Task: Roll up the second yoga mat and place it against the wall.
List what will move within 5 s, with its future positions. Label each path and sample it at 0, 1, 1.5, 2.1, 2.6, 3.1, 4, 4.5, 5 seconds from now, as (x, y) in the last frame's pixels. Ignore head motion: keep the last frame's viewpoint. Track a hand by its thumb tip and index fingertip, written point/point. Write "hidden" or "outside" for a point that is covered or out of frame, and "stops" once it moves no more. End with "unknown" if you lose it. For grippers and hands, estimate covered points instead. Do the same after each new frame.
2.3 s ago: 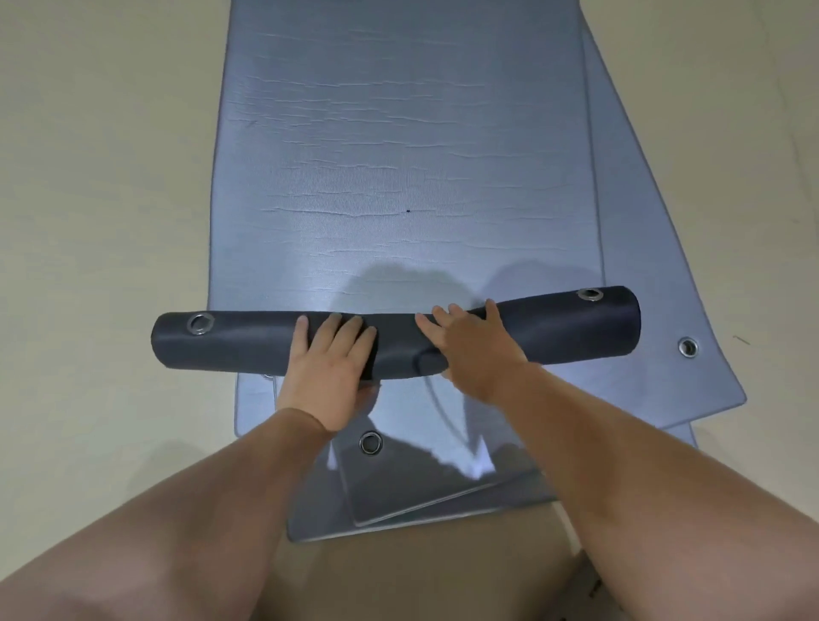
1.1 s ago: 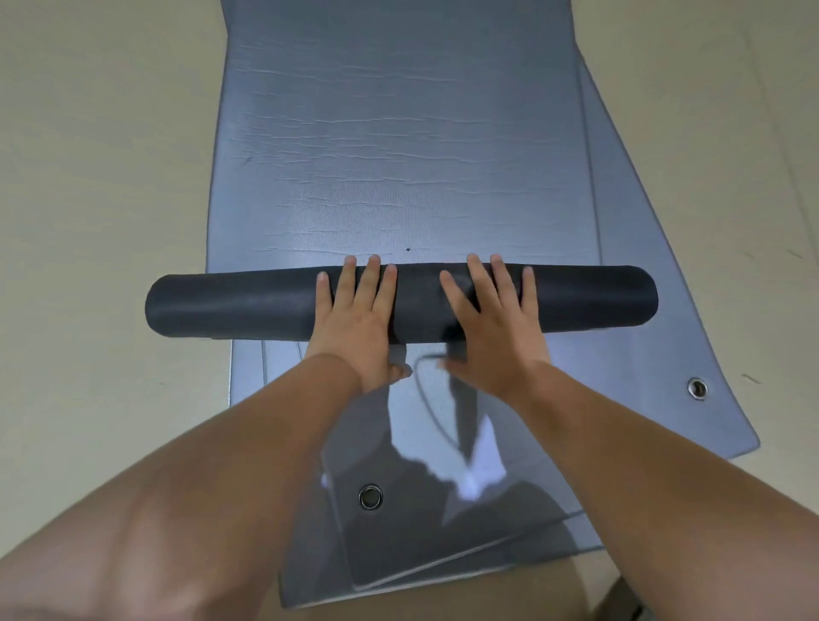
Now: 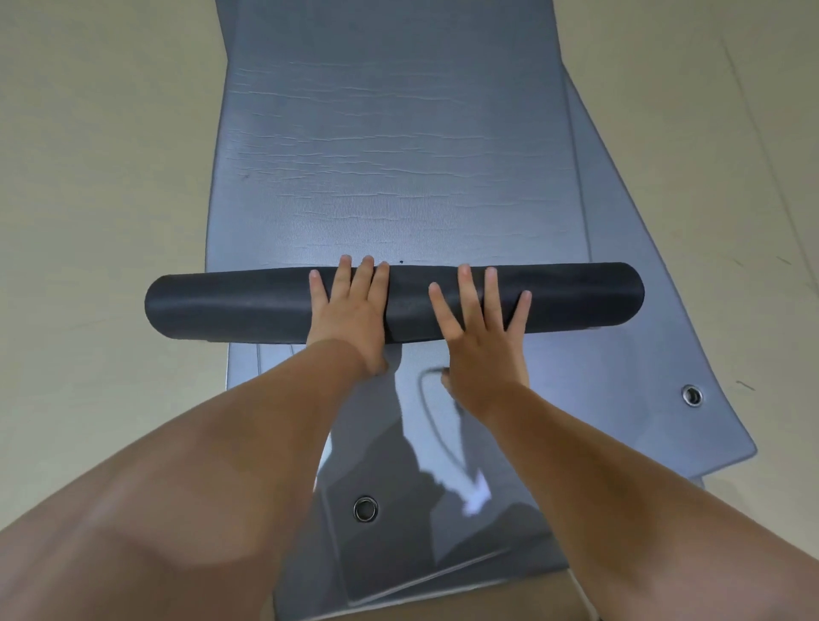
blue-gray yoga mat with black underside: (403, 262) (410, 307) (415, 316) (417, 269) (413, 228) (416, 269) (416, 342) (408, 296) (415, 249)
left hand: (382, 355)/(377, 258) (411, 403)/(385, 331) (435, 417)/(382, 332) (415, 319)/(386, 263) (376, 276)/(387, 194) (376, 310)/(394, 261) (377, 386)/(406, 295) (412, 409)/(382, 303) (418, 298)/(399, 189)
right hand: (445, 364)/(442, 281) (459, 377)/(436, 323) (445, 391)/(446, 307) (423, 369)/(461, 262) (456, 276)/(438, 191) (466, 317)/(439, 245) (403, 439)/(446, 326) (418, 295)/(439, 246) (414, 336)/(448, 216)

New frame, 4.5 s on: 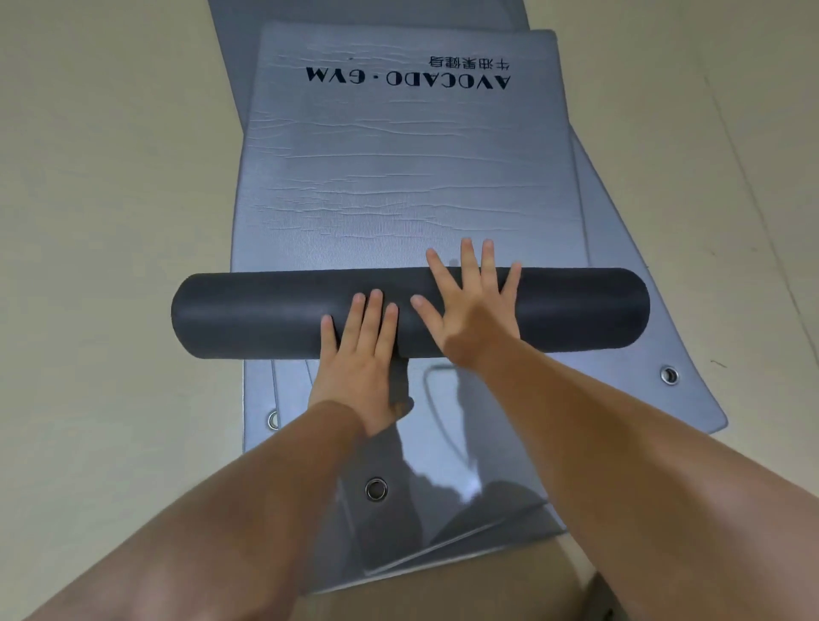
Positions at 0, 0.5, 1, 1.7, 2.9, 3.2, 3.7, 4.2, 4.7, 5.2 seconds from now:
blue-gray yoga mat with black underside: (407, 294) (412, 252) (416, 230) (437, 352) (427, 258) (429, 229) (440, 285) (435, 344) (421, 307) (416, 268)
left hand: (415, 395)/(384, 301) (416, 296)/(395, 198) (386, 265)/(397, 195) (396, 397)/(417, 334) (427, 326)/(396, 209) (395, 270)/(405, 181) (376, 306)/(408, 252) (408, 385)/(417, 311) (425, 351)/(383, 279) (418, 318)/(372, 216)
right hand: (416, 293)/(433, 248) (414, 330)/(440, 221) (449, 278)/(434, 190) (438, 418)/(455, 311) (439, 335)/(464, 231) (472, 274)/(451, 172) (476, 328)/(458, 243) (450, 402)/(474, 294) (425, 265)/(455, 216) (449, 336)/(443, 224)

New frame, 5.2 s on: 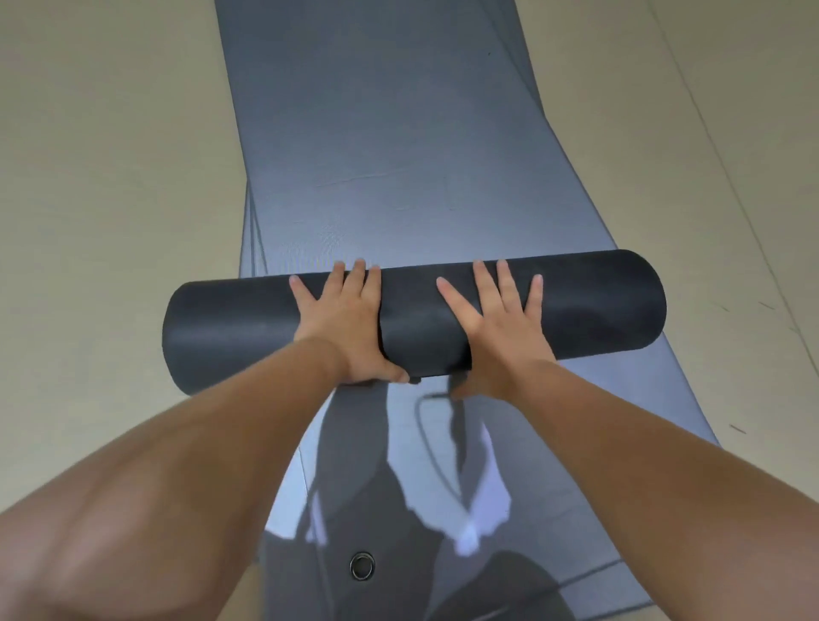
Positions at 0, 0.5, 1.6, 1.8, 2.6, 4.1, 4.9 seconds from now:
blue-gray yoga mat with black underside: (416, 320) (424, 305) (432, 446) (441, 448) hidden hidden hidden
left hand: (417, 375)/(372, 262) (376, 348)/(374, 268) (416, 393)/(384, 410) (422, 389)/(405, 396) unknown
right hand: (449, 393)/(446, 274) (471, 347)/(436, 255) (430, 456)/(439, 386) (424, 452)/(428, 356) unknown

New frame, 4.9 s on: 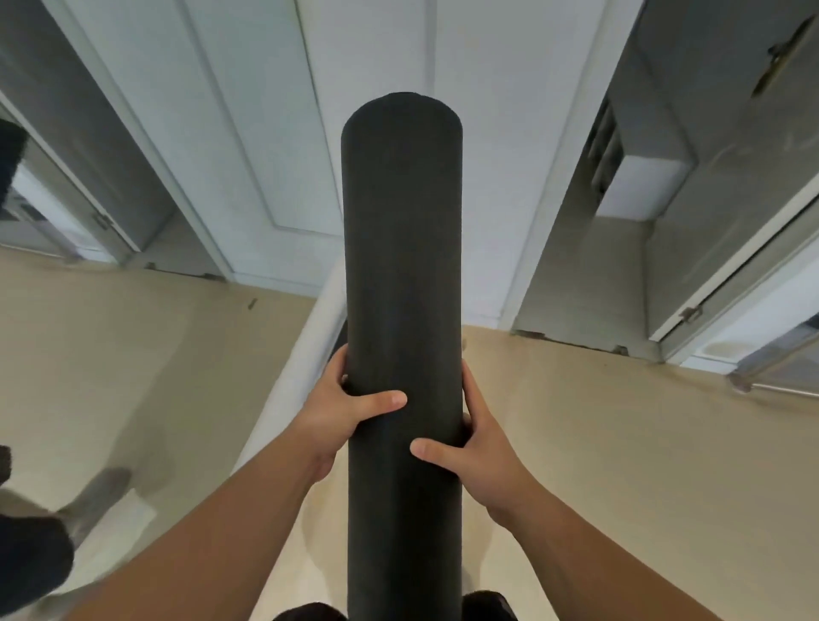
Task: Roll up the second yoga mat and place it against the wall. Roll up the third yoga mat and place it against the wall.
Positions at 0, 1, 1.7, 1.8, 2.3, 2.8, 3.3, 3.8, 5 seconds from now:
blue-gray yoga mat with black underside: (404, 365) (395, 346) (387, 362) (386, 361) (380, 355) (394, 319) (394, 319) (394, 319) hidden
left hand: (413, 402)/(377, 343) (401, 353)/(399, 357) (379, 360)/(379, 347) (379, 359)/(381, 348) (382, 362)/(382, 348) (396, 350)/(389, 335) (451, 295)/(442, 275) (533, 390)/(542, 363) unknown
right hand: (406, 440)/(450, 359) (397, 363)/(421, 352) (381, 378)/(410, 372) (380, 381)/(407, 375) (372, 371)/(397, 364) (412, 356)/(432, 355) (487, 299)/(508, 301) (585, 476)/(644, 482) unknown

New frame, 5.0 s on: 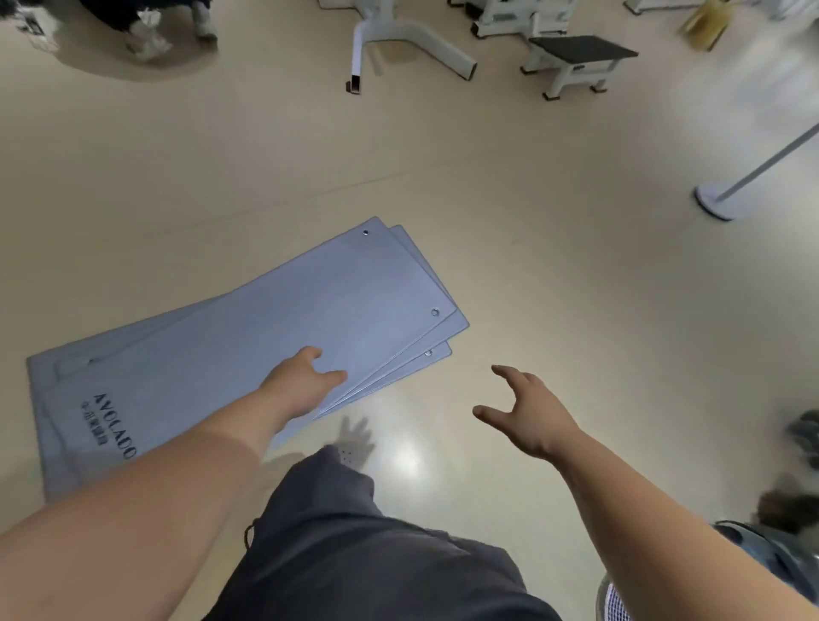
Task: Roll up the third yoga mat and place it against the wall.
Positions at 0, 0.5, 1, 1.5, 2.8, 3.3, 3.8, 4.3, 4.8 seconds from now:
blue-gray yoga mat with black underside: (262, 339) (262, 339) (262, 339) (262, 339) (262, 339) (317, 341) (317, 349) (328, 348) (323, 354)
left hand: (345, 367)/(319, 347) (437, 216)/(411, 213) (447, 201)/(417, 215) (449, 194)/(433, 218) (434, 289)/(421, 298) (442, 294)/(436, 303) (441, 305)/(438, 308) (445, 313)/(451, 311) (428, 321)/(432, 321)
right hand: (476, 406)/(494, 364) (524, 223)/(523, 206) (487, 165)/(466, 152) (448, 162)/(422, 163) (425, 271)/(404, 281) (432, 291)/(429, 293) (430, 277)/(422, 284) (426, 278)/(426, 271) (427, 277)/(419, 287)

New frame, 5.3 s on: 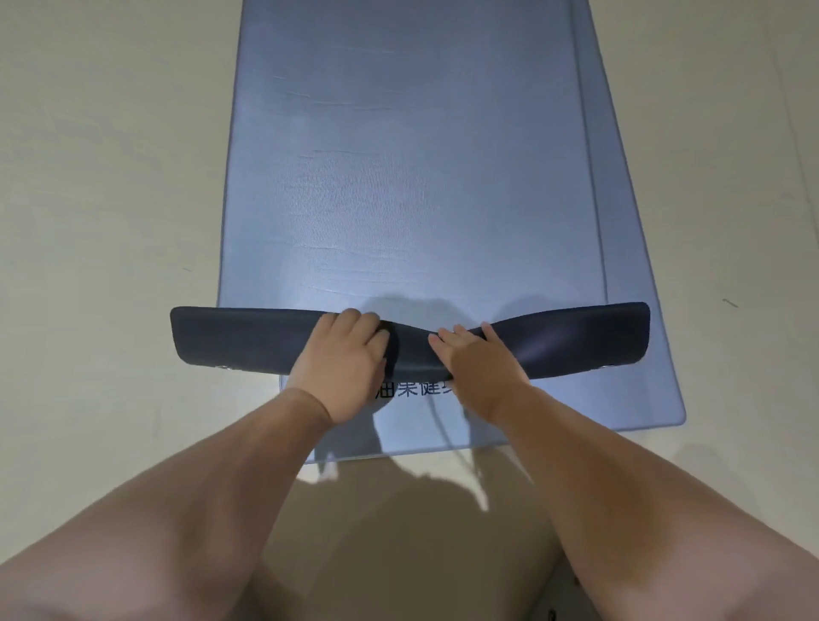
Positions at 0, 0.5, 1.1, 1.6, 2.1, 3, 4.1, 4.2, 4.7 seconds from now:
blue-gray yoga mat with black underside: (409, 192) (413, 215) (409, 222) (407, 223) (411, 238) (413, 216) (411, 188) (412, 189) (408, 220)
left hand: (367, 363)/(370, 340) (356, 357)/(375, 328) (377, 359)/(370, 358) (383, 328)/(376, 305) (390, 375)/(383, 317) (383, 276)/(394, 245) (373, 244)/(387, 188) (367, 234)/(386, 188) (378, 287)/(382, 251)
right hand: (453, 371)/(432, 329) (471, 366)/(457, 327) (475, 359)/(458, 351) (454, 379)/(447, 321) (454, 349)/(438, 276) (442, 286)/(437, 258) (458, 251)/(437, 175) (458, 253)/(437, 182) (454, 285)/(429, 230)

